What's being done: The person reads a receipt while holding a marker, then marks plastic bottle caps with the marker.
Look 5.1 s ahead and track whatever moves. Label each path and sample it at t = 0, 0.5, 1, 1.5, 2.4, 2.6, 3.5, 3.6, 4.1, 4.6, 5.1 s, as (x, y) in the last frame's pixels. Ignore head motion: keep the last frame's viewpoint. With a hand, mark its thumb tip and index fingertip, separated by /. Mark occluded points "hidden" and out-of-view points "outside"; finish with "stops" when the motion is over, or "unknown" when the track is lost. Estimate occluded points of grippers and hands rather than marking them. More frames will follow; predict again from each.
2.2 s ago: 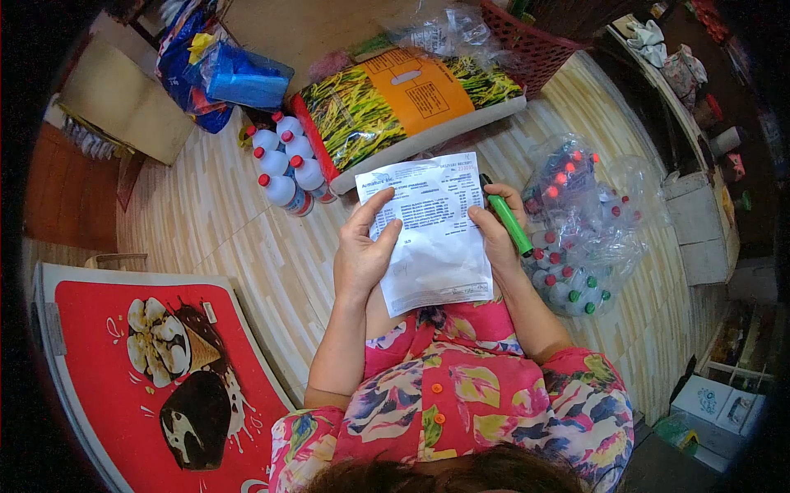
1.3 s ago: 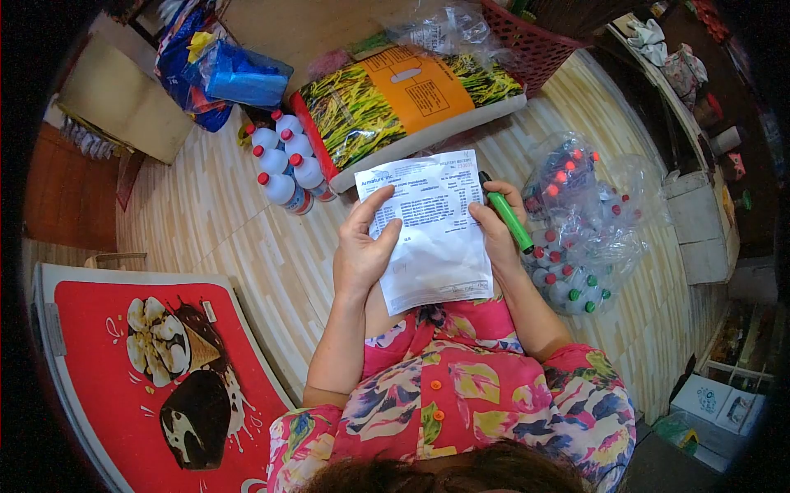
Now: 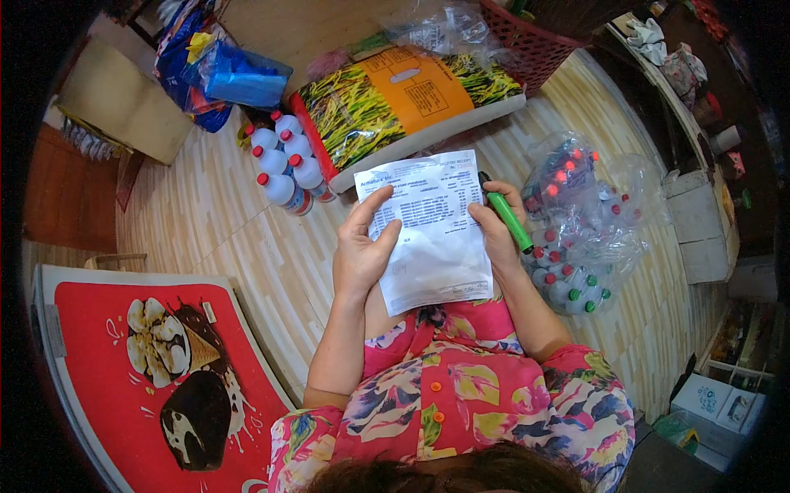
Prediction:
white paper receipt: (426, 230) (455, 184) (487, 148) (485, 199) (493, 222) (492, 220) (495, 226) (498, 228) (490, 216) hidden hidden
green marker: (511, 219) (545, 183) (561, 170) (543, 202) (518, 224) (519, 218) (523, 226) (529, 220) (514, 221) (517, 225) (478, 298)
black marker cap: (484, 179) (521, 139) (553, 131) hidden hidden hidden hidden hidden hidden (482, 185) (418, 280)
white bottle with red cap: hidden hidden (412, 227) (407, 218) (379, 230) (370, 255) (405, 273) (406, 269) (404, 261) (391, 288) (371, 326)
left hand: (398, 223)/(389, 192) (419, 190)/(420, 140) (412, 190)/(411, 174) (407, 212)/(394, 208) (297, 273)/(281, 265) (296, 319)/(282, 314) (300, 330)/(289, 314) (294, 321)/(285, 306) (292, 312)/(285, 300) (320, 331)/(307, 317) (345, 330)/(337, 317)
right hand: (475, 205)/(484, 186) (508, 163)/(521, 143) (533, 143)/(551, 132) (522, 189)/(533, 178) (515, 221)/(517, 207) (515, 221)/(517, 205) (506, 221)/(514, 208) (508, 213)/(515, 200) (499, 221)/(503, 212) (478, 234)/(490, 183) (434, 297)/(420, 265)

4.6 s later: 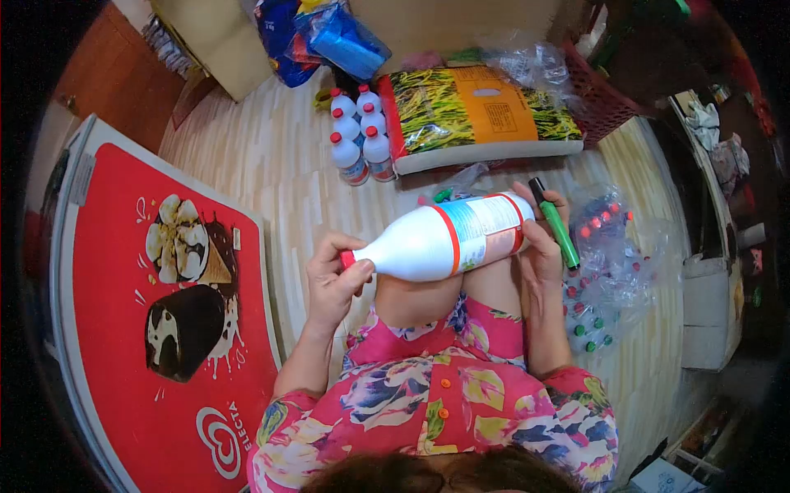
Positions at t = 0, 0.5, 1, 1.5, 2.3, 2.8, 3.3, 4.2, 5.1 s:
green marker: (558, 230) (519, 265) (447, 220) (457, 223) (492, 180) (522, 184) (516, 191) (520, 195) (560, 161)
black marker cap: (538, 190) (474, 237) (398, 235) (408, 246) (383, 231) (409, 216) (405, 218) (403, 216) (360, 114)
white bottle with red cap: (449, 238) (426, 265) (433, 254) (436, 245) (432, 232) (457, 220) (453, 222) (451, 220) (356, 156)
left hand: (367, 262)/(359, 247) (383, 276)/(378, 265) (415, 247)/(403, 223) (416, 253)/(405, 259) (415, 245)/(397, 220) (451, 230)/(427, 203) (447, 233)/(422, 204) (441, 229)/(420, 202) (355, 128)/(352, 116)
right hand: (525, 227)/(545, 191) (484, 254)/(480, 226) (407, 236)/(415, 224) (435, 229)/(438, 228) (466, 192)/(469, 177) (476, 195)/(487, 194) (470, 201)/(482, 199) (478, 200)/(491, 199) (530, 144)/(539, 139)

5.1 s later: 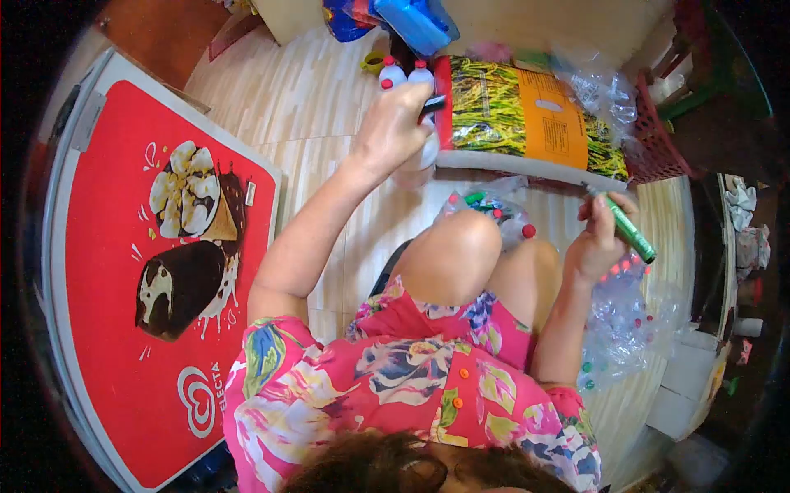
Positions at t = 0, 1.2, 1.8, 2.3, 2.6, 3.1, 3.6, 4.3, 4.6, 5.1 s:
green marker: (623, 226) (607, 269) (609, 272) (610, 277) (604, 273) (629, 261) (639, 303) (627, 272) (622, 270) (621, 268)
black marker cap: (432, 105) (508, 215) (533, 222) (527, 227) (510, 210) (572, 148) (528, 260) (501, 235) (496, 228) (494, 227)
white bottle with red cap: (416, 150) (432, 170) stops
white bottle with red cap: (518, 235) (518, 235) (533, 247) (526, 244) (518, 232) (577, 192) (580, 300) (559, 272) (554, 264) (552, 259)
left hand: (423, 119)/(423, 105) (504, 226)/(505, 221) (533, 240)/(531, 230) (521, 230)/(521, 223) (511, 219)/(507, 209) (586, 163)/(566, 153) (564, 269)/(546, 266) (537, 247)/(524, 239) (531, 241)/(515, 233) (530, 237)/(511, 230)
right hand: (602, 199)/(610, 196) (597, 243)/(600, 234) (594, 248)/(598, 239) (596, 252)/(599, 242) (590, 250)/(592, 239) (626, 234)/(631, 222) (646, 299)/(642, 266) (587, 257)/(591, 260) (579, 255)/(588, 256) (582, 245)/(589, 250)

